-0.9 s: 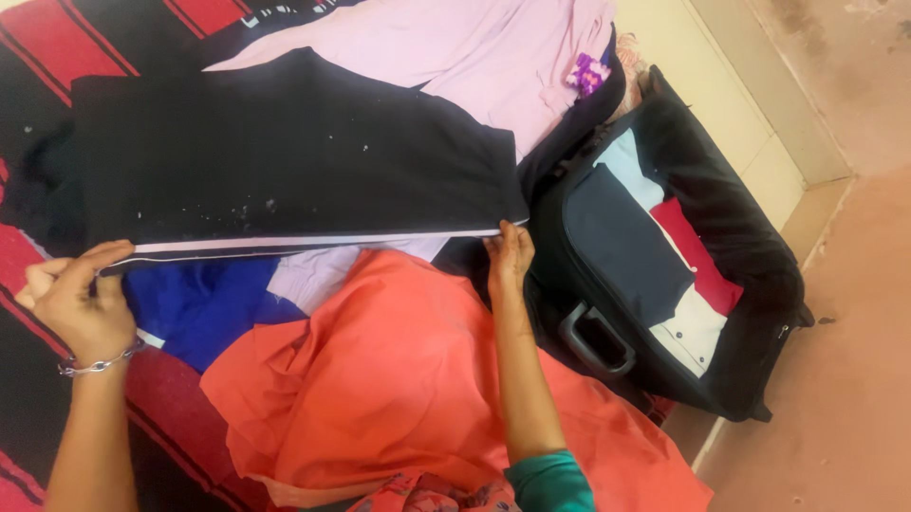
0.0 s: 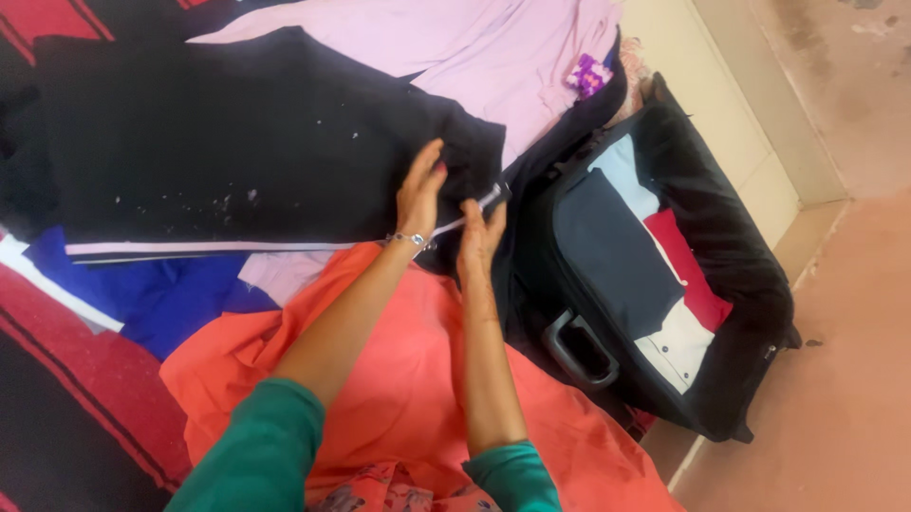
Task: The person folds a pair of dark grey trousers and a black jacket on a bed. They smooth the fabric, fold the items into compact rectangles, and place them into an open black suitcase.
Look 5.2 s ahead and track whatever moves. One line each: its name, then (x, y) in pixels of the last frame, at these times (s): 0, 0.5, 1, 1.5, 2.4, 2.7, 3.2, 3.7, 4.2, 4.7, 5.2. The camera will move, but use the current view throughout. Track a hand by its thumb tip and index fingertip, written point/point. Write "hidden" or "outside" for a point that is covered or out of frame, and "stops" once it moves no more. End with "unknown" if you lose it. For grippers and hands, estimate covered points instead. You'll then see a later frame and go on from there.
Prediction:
black trousers with white side stripes: (263, 149) (243, 154) (242, 150) (231, 149) (186, 139) (191, 143) (169, 151) (181, 141) (213, 207) (405, 294) (526, 455)
left hand: (440, 172)/(438, 145) (339, 147)/(352, 152) (330, 164)/(309, 128) (335, 182)/(314, 141) (215, 180)/(237, 162) (125, 215)/(157, 181) (101, 224)/(88, 206) (206, 268)/(223, 259) (211, 274)/(184, 253) (337, 383)/(346, 332) (454, 444)/(461, 396)
right hand: (467, 202)/(483, 182) (342, 245)/(345, 205) (356, 249)/(362, 214) (393, 209)/(410, 194) (236, 213)/(251, 170) (260, 220)/(277, 185) (251, 219)/(282, 187) (241, 228)/(248, 207) (245, 294)/(242, 268) (507, 321)/(449, 321) outside/(601, 475)

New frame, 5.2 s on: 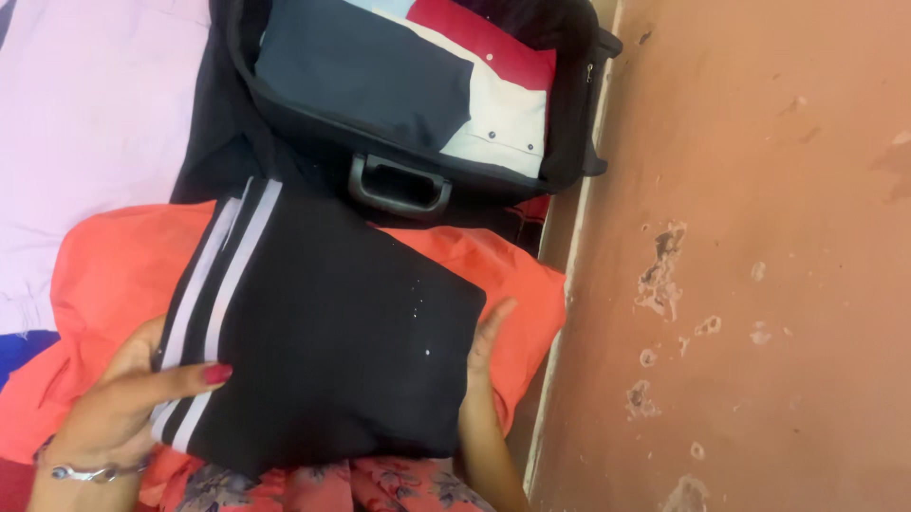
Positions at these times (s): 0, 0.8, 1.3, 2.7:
black trousers with white side stripes: (325, 334) outside outside outside
left hand: (216, 377)/(218, 325) outside outside (384, 5)/outside
right hand: (499, 321)/(438, 298) outside outside (410, 14)/outside

